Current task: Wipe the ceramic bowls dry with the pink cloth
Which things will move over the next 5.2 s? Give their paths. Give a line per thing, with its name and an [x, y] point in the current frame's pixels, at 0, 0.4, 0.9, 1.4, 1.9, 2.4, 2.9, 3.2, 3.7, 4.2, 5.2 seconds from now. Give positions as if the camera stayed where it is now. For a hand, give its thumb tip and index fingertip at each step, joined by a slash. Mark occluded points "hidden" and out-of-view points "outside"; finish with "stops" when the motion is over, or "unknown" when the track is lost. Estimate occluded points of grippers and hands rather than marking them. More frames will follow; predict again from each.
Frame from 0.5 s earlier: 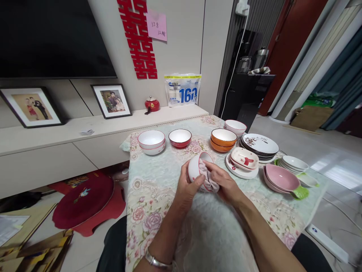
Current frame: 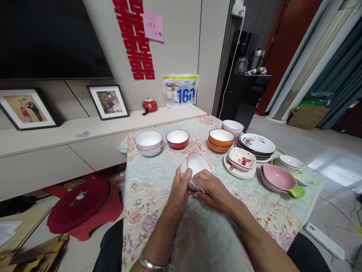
white patterned bowl with pink rim: [196, 169] [193, 169] [196, 167] [196, 168] [196, 168] [193, 167] [198, 172] [204, 178] [203, 183] [208, 186] [206, 181]
pink cloth: [196, 187] [202, 190] [202, 185] [202, 186] [199, 189] [200, 190] [215, 162] [217, 160] [211, 181] [214, 172] [223, 183]
left hand: [191, 168]/[190, 161] [189, 168]/[185, 160] [195, 170]/[187, 160] [195, 170]/[189, 161] [189, 168]/[191, 166] [188, 168]/[188, 164] [187, 167]/[192, 164] [200, 174]/[200, 166] [211, 185]/[203, 168] [212, 193]/[204, 169] [212, 190]/[201, 166]
right hand: [193, 193]/[191, 190] [193, 194]/[185, 179] [192, 188]/[188, 181] [192, 188]/[190, 187] [199, 190]/[189, 188] [199, 190]/[188, 185] [220, 162]/[217, 159] [217, 162]/[215, 156] [213, 184]/[204, 174] [217, 167]/[211, 163] [219, 174]/[213, 167]

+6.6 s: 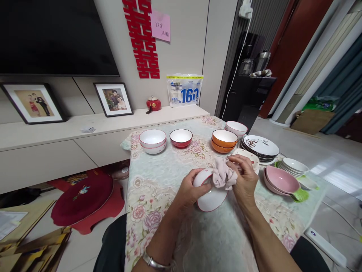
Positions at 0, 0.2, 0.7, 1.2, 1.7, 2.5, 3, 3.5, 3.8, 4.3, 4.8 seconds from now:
white patterned bowl with pink rim: [210, 190] [212, 193] [206, 190] [203, 177] [204, 184] [205, 179] [199, 174] [198, 169] [203, 176] [204, 173] [197, 172]
pink cloth: [224, 174] [223, 175] [207, 174] [212, 175] [210, 174] [221, 168] [211, 174] [205, 178] [221, 165] [201, 189] [200, 188]
left hand: [213, 184]/[207, 171] [214, 185]/[209, 172] [208, 182]/[205, 170] [204, 176]/[195, 161] [209, 186]/[201, 162] [209, 180]/[197, 160] [202, 173]/[190, 158] [194, 166]/[188, 159] [196, 167]/[195, 162] [200, 171]/[195, 164] [195, 169]/[188, 161]
right hand: [230, 161]/[231, 158] [231, 162]/[229, 159] [212, 174]/[204, 163] [213, 172]/[212, 172] [220, 175]/[210, 165] [221, 173]/[215, 163] [211, 171]/[208, 172] [209, 173]/[207, 175] [226, 168]/[222, 156] [200, 183]/[194, 185] [207, 187]/[196, 188]

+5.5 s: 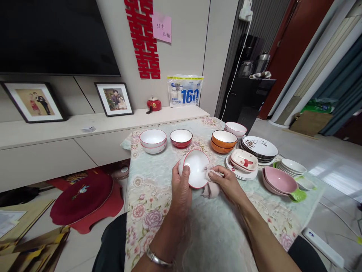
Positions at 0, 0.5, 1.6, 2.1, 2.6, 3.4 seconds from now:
white patterned bowl with pink rim: [196, 169] [206, 182] [202, 174] [204, 172] [187, 167] [197, 140]
pink cloth: [211, 186] [218, 166] [208, 174] [205, 185] [210, 187] [214, 186]
left hand: [187, 164]/[184, 159] [205, 175]/[199, 166] [203, 171]/[194, 163] [200, 171]/[194, 163] [175, 161]/[181, 158] [184, 162]/[185, 161]
right hand: [209, 172]/[207, 173] [219, 174]/[209, 172] [208, 177]/[202, 169] [208, 190]/[199, 188] [209, 178]/[205, 175] [204, 148]/[201, 152]

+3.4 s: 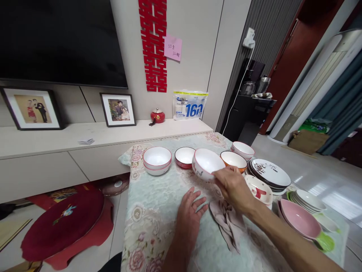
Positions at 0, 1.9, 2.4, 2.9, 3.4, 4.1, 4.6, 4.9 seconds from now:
white patterned bowl with pink rim: [208, 165] [219, 146] stops
pink cloth: [227, 221] [227, 221] [227, 221] [227, 221] [225, 222] [219, 201] [223, 217] [218, 224]
red bowl with white inside: [185, 158] [185, 158] [187, 158] [199, 182] [202, 189] [213, 199] [216, 198] [209, 193]
left hand: [193, 192]/[194, 188] [205, 194]/[204, 194] [203, 195]/[202, 193] [196, 191]/[189, 184] [200, 197]/[191, 186] [213, 205]/[204, 190] [222, 213]/[205, 191] [211, 204]/[197, 188]
right hand: [217, 178]/[214, 182] [223, 146]/[221, 148] [192, 168]/[192, 170] [205, 199]/[202, 203] [230, 224]/[221, 211] [226, 200]/[219, 192] [219, 213]/[209, 204] [219, 218]/[208, 211]

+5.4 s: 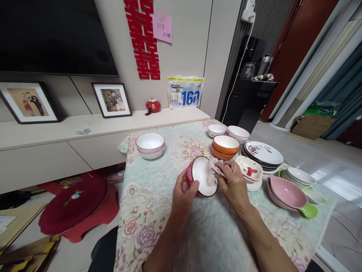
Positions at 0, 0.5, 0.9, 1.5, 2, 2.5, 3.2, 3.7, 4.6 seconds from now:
pink cloth: [215, 169] [209, 182] [207, 180] [202, 195] [200, 193] [197, 192] [199, 196] stops
left hand: [198, 179]/[189, 169] [206, 186]/[195, 170] [207, 186]/[196, 171] [195, 180]/[186, 166] [192, 176]/[185, 167] [191, 176]/[183, 166] [193, 177]/[184, 166] [194, 177]/[185, 167] [197, 180]/[188, 168]
right hand: [220, 174]/[214, 164] [207, 188]/[197, 180] [211, 186]/[202, 184] [209, 197]/[195, 198] [199, 194]/[194, 194] [203, 194]/[195, 192] [203, 195]/[195, 194] [203, 198]/[194, 195] [198, 198]/[193, 199]

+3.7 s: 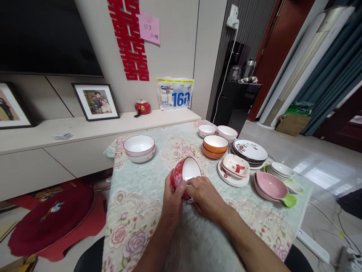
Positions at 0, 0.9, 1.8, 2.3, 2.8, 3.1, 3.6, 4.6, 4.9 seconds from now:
pink cloth: [191, 199] [191, 198] [195, 197] [201, 182] [195, 198] [199, 176] [195, 177] [202, 181] [205, 174]
red bowl with white inside: [186, 175] [186, 174] [191, 177] [199, 184] [191, 181] [193, 185] [196, 190] [192, 191] [191, 189]
left hand: [184, 178]/[176, 168] [186, 180]/[178, 169] [184, 178]/[180, 167] [197, 186]/[190, 171] [192, 182]/[180, 170] [191, 180]/[185, 170] [200, 188]/[190, 172] [201, 194]/[189, 172] [199, 192]/[187, 173]
right hand: [193, 198]/[185, 196] [188, 198]/[183, 200] [189, 194]/[183, 192] [196, 182]/[194, 179] [194, 193]/[190, 198] [202, 178]/[197, 178] [204, 176]/[192, 169] [211, 179]/[201, 169] [209, 176]/[201, 164]

